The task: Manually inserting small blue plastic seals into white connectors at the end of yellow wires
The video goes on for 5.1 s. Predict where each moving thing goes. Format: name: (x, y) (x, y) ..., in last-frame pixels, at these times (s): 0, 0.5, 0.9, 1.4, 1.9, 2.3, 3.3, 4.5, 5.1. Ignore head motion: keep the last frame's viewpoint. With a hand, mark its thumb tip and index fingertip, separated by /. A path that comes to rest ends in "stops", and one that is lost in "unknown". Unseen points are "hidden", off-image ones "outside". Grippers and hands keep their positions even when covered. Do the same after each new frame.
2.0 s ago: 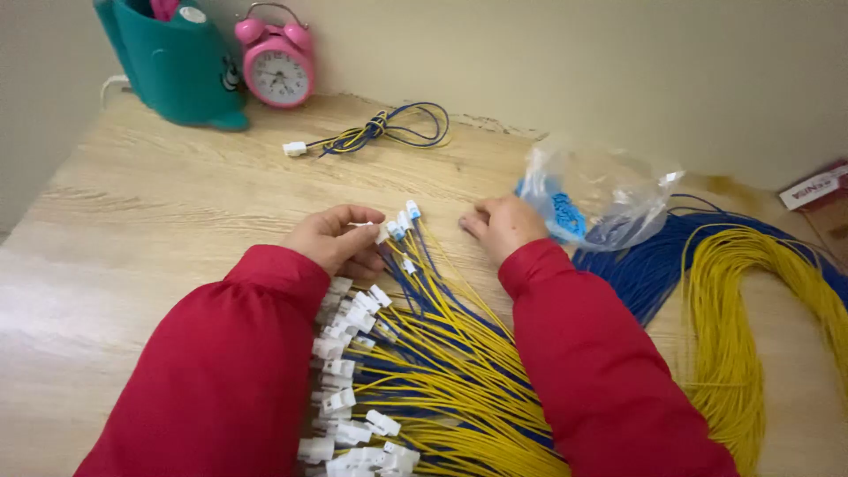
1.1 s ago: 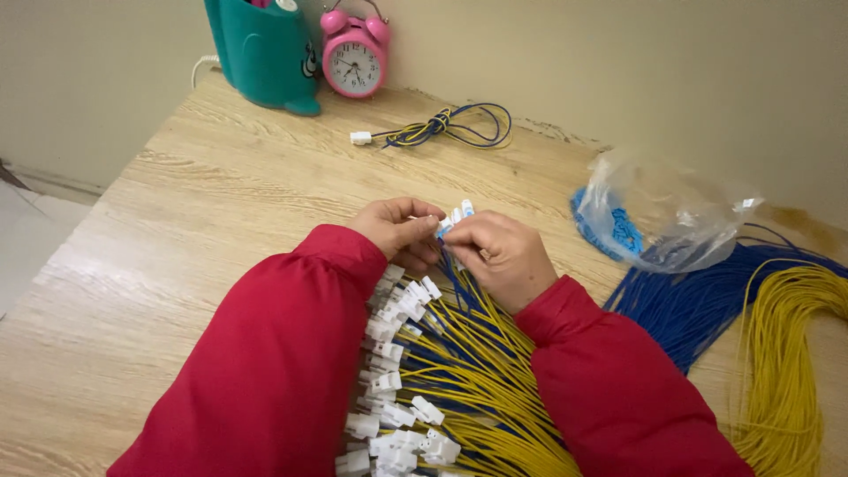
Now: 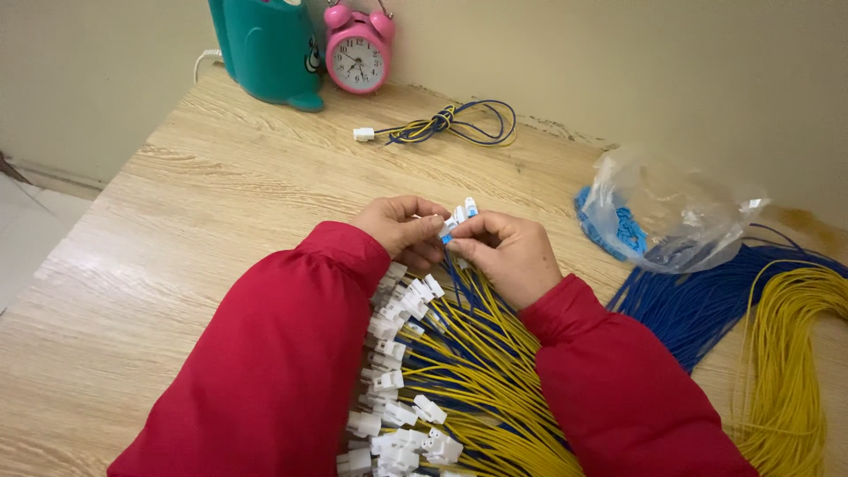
small blue plastic seal: (447, 240) (446, 237) (447, 234) (449, 232) (450, 230) (450, 228) (450, 231) (455, 221) (455, 221)
right hand: (451, 243)/(452, 232) (451, 239)/(453, 218) (450, 238)/(454, 214) (447, 237)/(456, 213) (448, 232)/(456, 214) (435, 289)/(435, 270) (450, 304)/(446, 296) (618, 225)/(618, 218) (672, 183)/(667, 186)

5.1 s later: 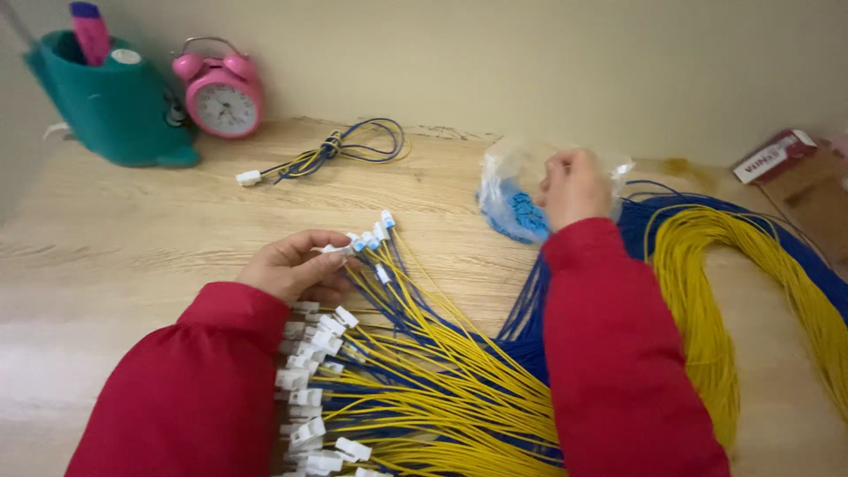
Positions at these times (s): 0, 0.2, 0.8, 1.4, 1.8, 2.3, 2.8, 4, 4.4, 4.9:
white connector with yellow and blue wires: (330, 250) (334, 250) (344, 259) (345, 258) (344, 258) (345, 260) (343, 261) (350, 252) (350, 245) hidden
left hand: (342, 260)/(347, 241) (343, 260)/(346, 238) (337, 252)/(344, 239) (339, 253)/(344, 242) (338, 252)/(343, 241) (339, 252)/(344, 241) (339, 254)/(344, 242) (341, 245)/(340, 244) (336, 243)/(337, 238) (334, 257)/(339, 240)
right hand: (550, 164)/(548, 167) (518, 152)/(516, 148) (358, 278)/(342, 264) (358, 282)/(351, 258) (356, 277)/(350, 262) (348, 271)/(348, 249) (343, 269)/(341, 246) (362, 304)/(367, 298) (366, 287)/(378, 286) (442, 184)/(441, 179)

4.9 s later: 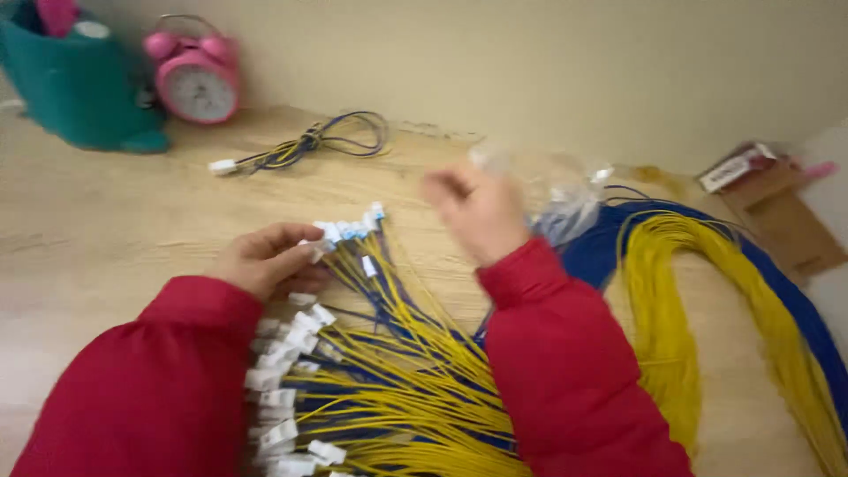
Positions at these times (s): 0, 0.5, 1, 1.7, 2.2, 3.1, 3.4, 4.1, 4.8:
small blue plastic seal: hidden hidden hidden (512, 177) (456, 203) (326, 263) stops
right hand: (428, 182)/(426, 177) (506, 220)/(511, 213) (523, 185)/(523, 184) (516, 166)/(516, 163) (471, 166)/(471, 159) (332, 275)/(334, 276) (331, 271)/(333, 277) (328, 272)/(322, 242) (324, 267)/(326, 240)

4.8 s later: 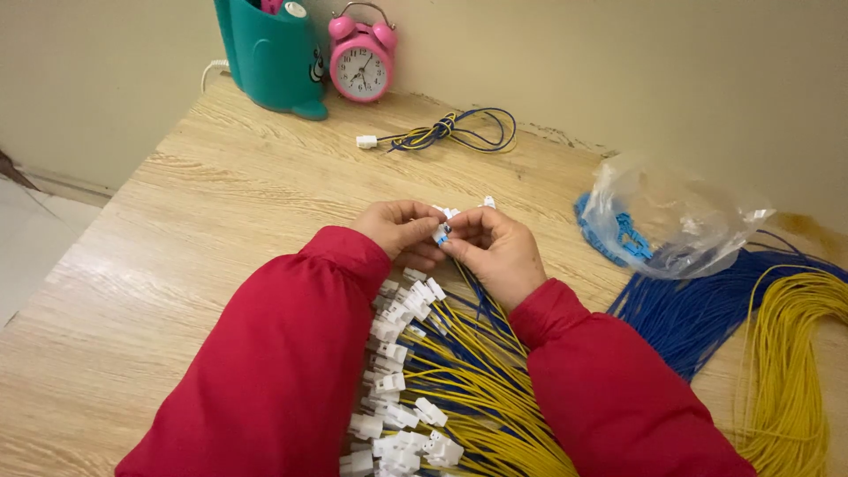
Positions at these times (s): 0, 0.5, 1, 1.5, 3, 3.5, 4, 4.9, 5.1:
white connector with yellow and blue wires: hidden hidden (415, 273) (440, 244) (439, 242) (444, 242) stops
small blue plastic seal: hidden hidden hidden hidden hidden hidden (555, 199) (452, 256) (452, 255)
right hand: (442, 245)/(449, 220) (442, 240)/(451, 218) (455, 290)/(454, 281) (463, 271)/(473, 271) (648, 249)/(642, 244) (653, 219)/(658, 213) (553, 208)/(558, 193) (457, 260)/(457, 258) (455, 261)/(453, 264)

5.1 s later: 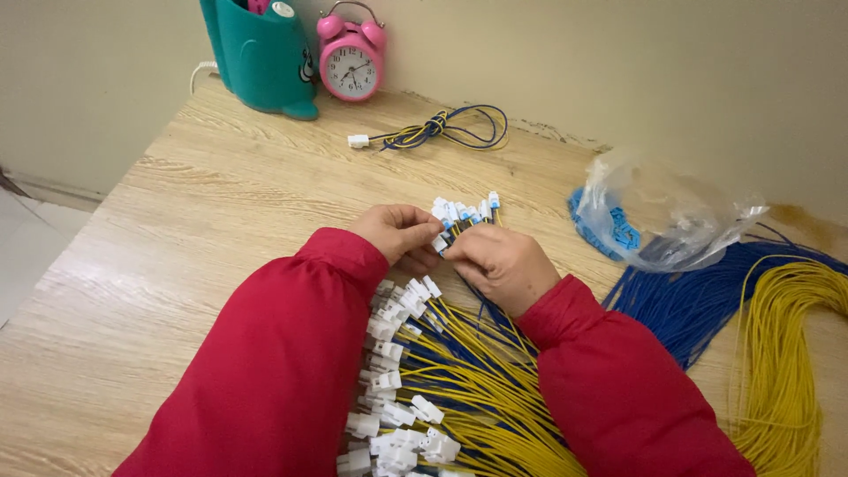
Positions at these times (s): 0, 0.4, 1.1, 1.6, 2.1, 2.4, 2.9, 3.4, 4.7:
left hand: (439, 232)/(440, 231) (438, 231)/(439, 232) (436, 232)/(438, 231) (435, 232)/(439, 232) (435, 232)/(437, 230) (437, 232)/(438, 229) (436, 233)/(438, 220) (436, 237)/(440, 226) (428, 216)/(439, 229)
right hand: (446, 259)/(444, 262) (445, 255)/(443, 260) (441, 263)/(448, 235) (439, 265)/(445, 238) (439, 257)/(446, 231) (438, 254)/(448, 229) (451, 298)/(444, 293) (453, 310)/(451, 306) (613, 171)/(610, 156)

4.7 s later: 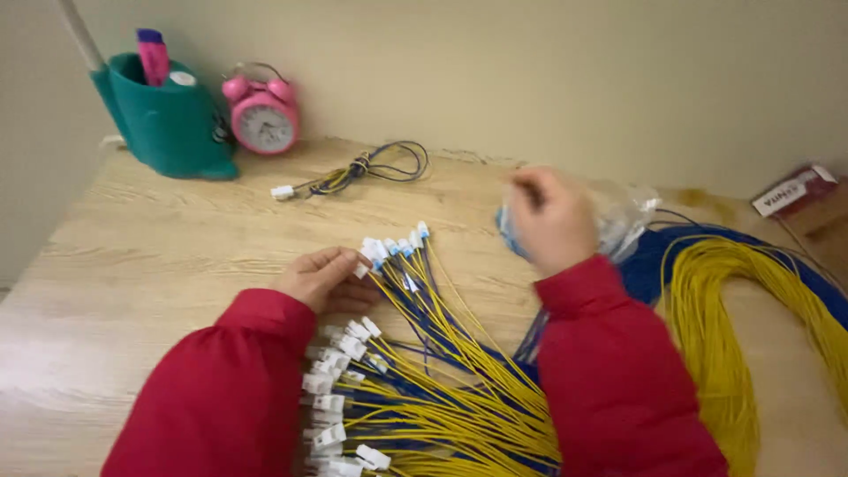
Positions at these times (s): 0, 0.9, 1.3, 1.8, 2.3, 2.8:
right hand: (517, 189)/(513, 176) (541, 241)/(540, 240) (542, 242)/(539, 247) (533, 240)/(538, 242) (533, 242)/(539, 241) (538, 232)/(543, 235)

